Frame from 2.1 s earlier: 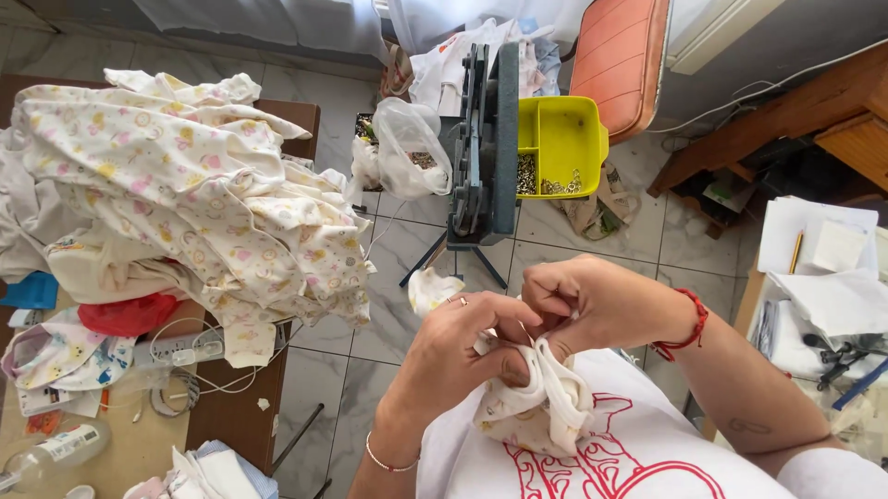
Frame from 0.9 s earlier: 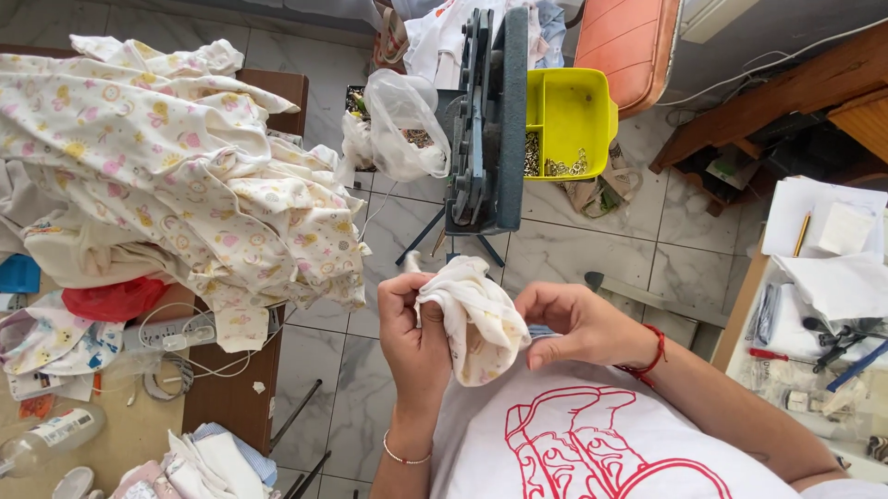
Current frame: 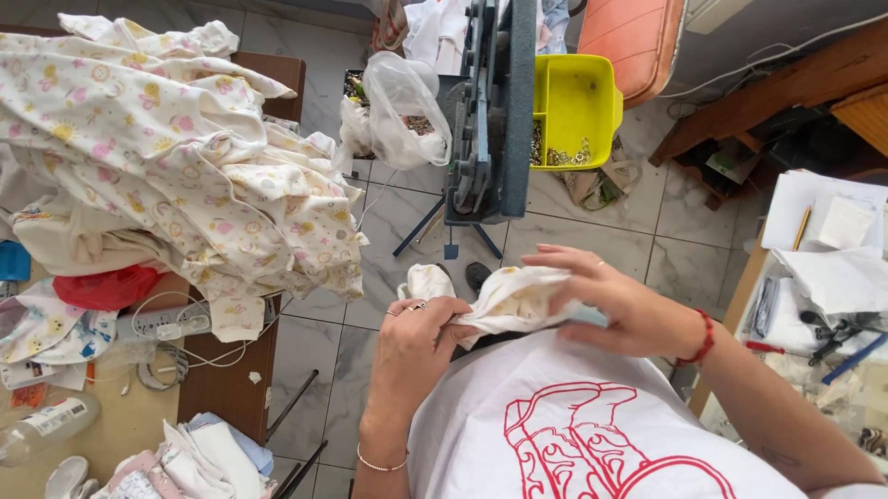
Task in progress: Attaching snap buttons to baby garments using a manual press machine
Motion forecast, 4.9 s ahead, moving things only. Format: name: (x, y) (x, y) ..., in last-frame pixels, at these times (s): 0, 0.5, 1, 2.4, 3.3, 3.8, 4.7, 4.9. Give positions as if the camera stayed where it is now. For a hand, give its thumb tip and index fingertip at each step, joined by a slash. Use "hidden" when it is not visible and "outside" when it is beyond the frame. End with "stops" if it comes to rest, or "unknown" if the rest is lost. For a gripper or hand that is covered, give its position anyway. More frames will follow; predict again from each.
cream patterned baby garment: (499, 302) (465, 285) (485, 303) (488, 298) (509, 278) (498, 269) (453, 272) (448, 274)
left hand: (475, 323)/(462, 313) (478, 322)/(468, 317) (479, 341)/(477, 334) (475, 348)/(455, 340) (524, 296)/(522, 290) (527, 294)/(525, 287) (470, 305)/(469, 301) (470, 300)/(470, 295)
right hand: (561, 319)/(557, 315) (506, 279)/(505, 272) (539, 302)/(537, 305) (560, 295)/(556, 277) (554, 294)/(550, 270) (551, 299)/(554, 290) (530, 92)/(531, 98) (534, 92)/(530, 99)

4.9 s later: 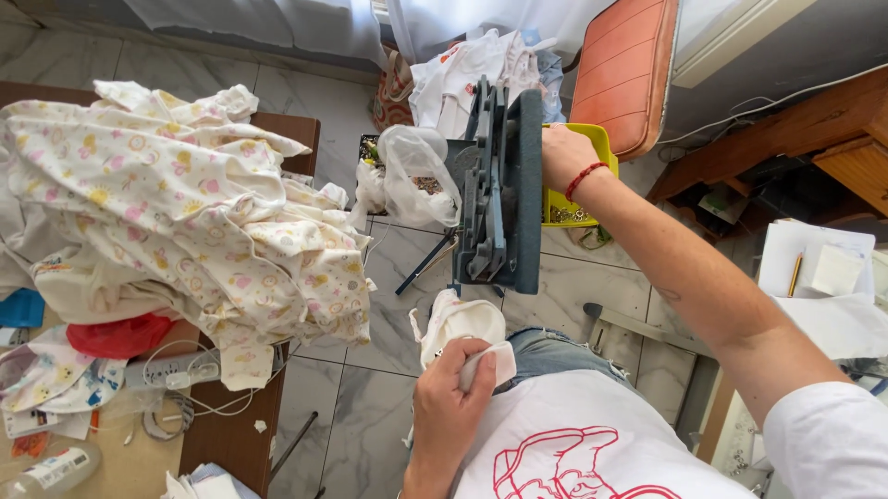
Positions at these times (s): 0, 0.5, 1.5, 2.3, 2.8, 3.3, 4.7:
cream patterned baby garment: (465, 333) (470, 330) (464, 329) (477, 321) (481, 318) (470, 322) (430, 261)
left hand: (487, 360)/(486, 354) (480, 358)/(481, 354) (482, 356)/(481, 351) (500, 355)/(509, 346) (509, 360)/(501, 349) (510, 356)/(488, 347) (454, 272)/(454, 278)
right hand: (539, 152)/(535, 158) (541, 149)/(540, 157) (542, 204)/(539, 200) (512, 345)/(508, 345) (517, 348)/(516, 346) (512, 346)/(496, 346) (526, 278)/(522, 267)

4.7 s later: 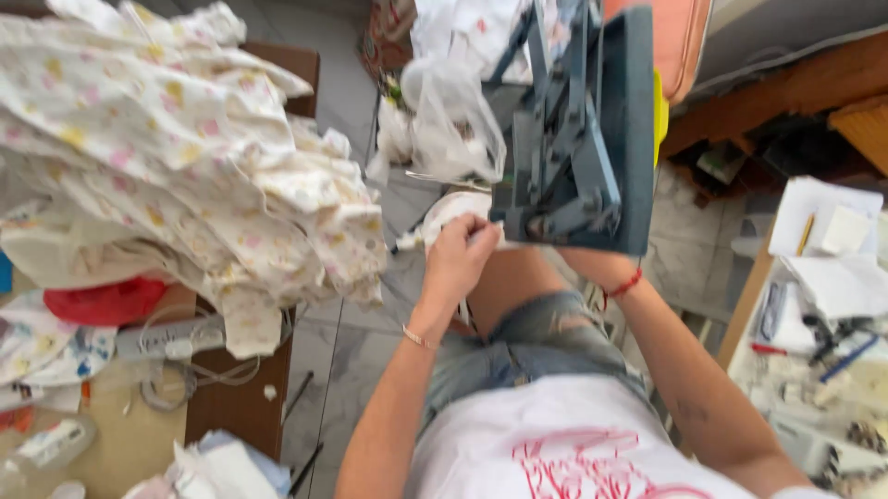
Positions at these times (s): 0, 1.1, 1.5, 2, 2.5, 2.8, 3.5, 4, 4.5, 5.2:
cream patterned baby garment: (455, 216) (485, 235) (511, 261) (498, 241) (510, 257) (507, 264) (515, 259) (508, 260) (483, 264) (481, 265)
left hand: (496, 229)/(492, 235) (542, 267)/(538, 254) (569, 275)/(536, 288) (552, 282)/(533, 295) (549, 280)/(546, 285) (545, 288)/(545, 285) (550, 285)/(547, 296) (544, 280)/(542, 279) (528, 273)/(526, 271) (530, 275)/(528, 271)
right hand: (550, 234)/(544, 223) (554, 250)/(550, 243) (603, 154)/(604, 157) (571, 93)/(586, 101) (587, 152)/(581, 132) (545, 223)/(531, 204) (617, 162)/(615, 160) (617, 158)/(618, 147) (559, 199)/(556, 186) (554, 208)/(542, 197)

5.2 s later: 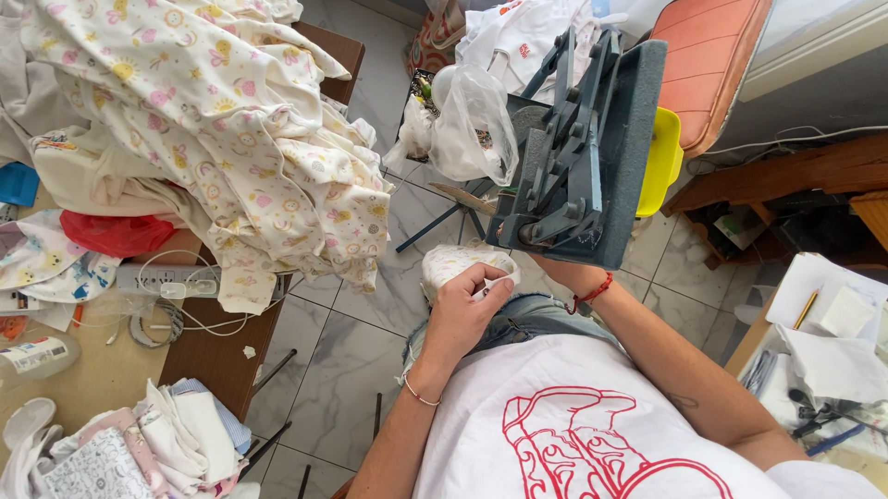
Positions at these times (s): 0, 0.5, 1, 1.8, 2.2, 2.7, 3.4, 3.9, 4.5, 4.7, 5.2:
cream patterned baby garment: (465, 266) (466, 268) (501, 261) (448, 219) (438, 219) (449, 239) (271, 408) (203, 165) (244, 154) (229, 146) (189, 121)
left hand: (509, 284)/(509, 281) (508, 286)/(509, 282) (501, 250)/(502, 251) (490, 238)/(487, 240) (491, 236)/(489, 238) (478, 288)/(471, 271) (168, 385)/(142, 384) (107, 183)/(106, 155) (120, 149)/(132, 160) (125, 144)/(121, 152) (89, 54)/(69, 63)
right hand: (551, 233)/(542, 220) (554, 254)/(538, 240) (530, 249)/(516, 245) (519, 245)/(512, 235) (521, 238)/(516, 228) (513, 275)/(513, 262) (346, 292)/(347, 285) (288, 104)/(242, 93) (331, 75)/(337, 72) (305, 76)/(314, 69) (212, 44)/(228, 52)

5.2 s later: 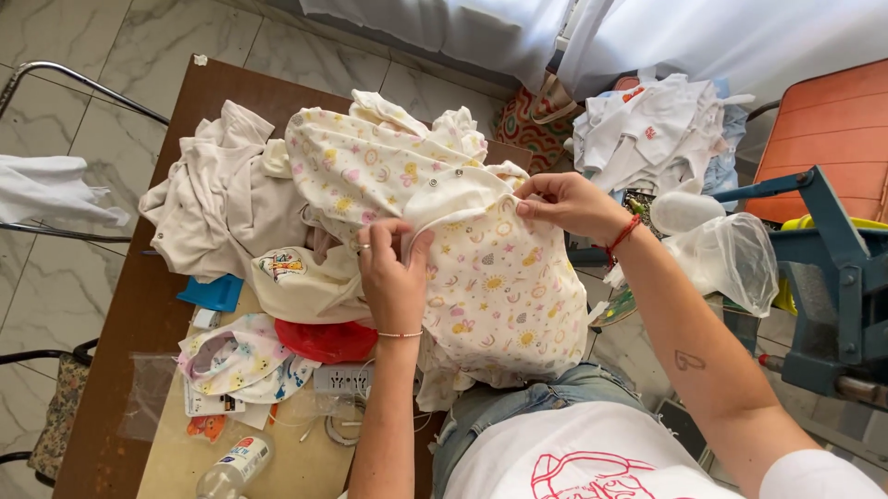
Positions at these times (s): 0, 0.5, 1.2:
left hand: (432, 231)/(407, 236) (434, 221)/(422, 225) (435, 218)/(407, 222)
right hand: (514, 206)/(516, 208) (513, 188)/(514, 217) (496, 188)/(501, 186)

